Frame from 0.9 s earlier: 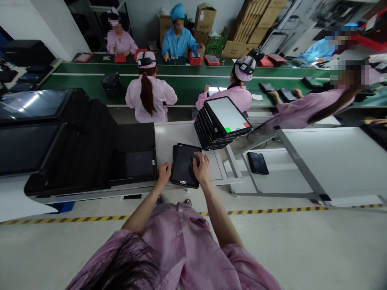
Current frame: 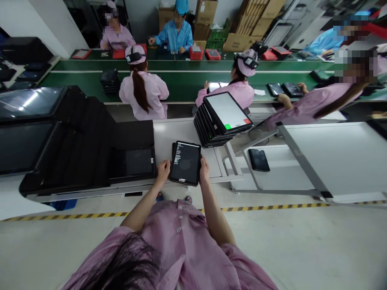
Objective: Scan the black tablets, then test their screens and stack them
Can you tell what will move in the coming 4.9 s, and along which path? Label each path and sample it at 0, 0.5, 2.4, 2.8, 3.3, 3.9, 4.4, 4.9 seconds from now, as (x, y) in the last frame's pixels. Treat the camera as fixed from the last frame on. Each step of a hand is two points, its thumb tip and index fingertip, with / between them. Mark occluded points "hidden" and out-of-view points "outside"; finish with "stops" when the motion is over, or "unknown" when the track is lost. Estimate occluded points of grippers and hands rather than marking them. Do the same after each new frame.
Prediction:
black tablet: (186, 164) (186, 163) (187, 163) (199, 161) (238, 103) (232, 108) stops
left hand: (169, 160)/(172, 165) (169, 160)/(172, 165) (173, 161)/(175, 164) (183, 162)/(184, 161) (188, 159)/(187, 154) (200, 152)/(196, 147) (181, 147)/(179, 145) (174, 152)/(174, 158)

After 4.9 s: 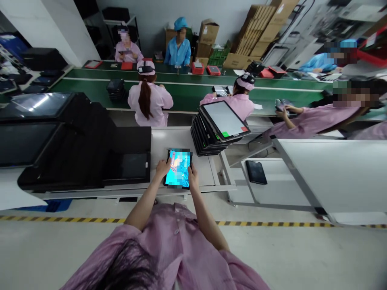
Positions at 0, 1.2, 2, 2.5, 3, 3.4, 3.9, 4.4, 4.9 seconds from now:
left hand: (170, 158)/(169, 163) (172, 185)/(168, 172) (172, 186)/(166, 174) (171, 184)/(165, 175) (172, 185)/(166, 174) (171, 185)/(166, 174) (169, 182)/(166, 174) (166, 162)/(167, 164) (166, 163)/(167, 165)
right hand: (189, 166)/(190, 163) (182, 188)/(193, 169) (181, 182)/(191, 169) (182, 177)/(191, 169) (176, 175)/(176, 168) (170, 175)/(168, 167) (193, 167)/(191, 166) (194, 165)/(193, 163) (185, 166)/(183, 163)

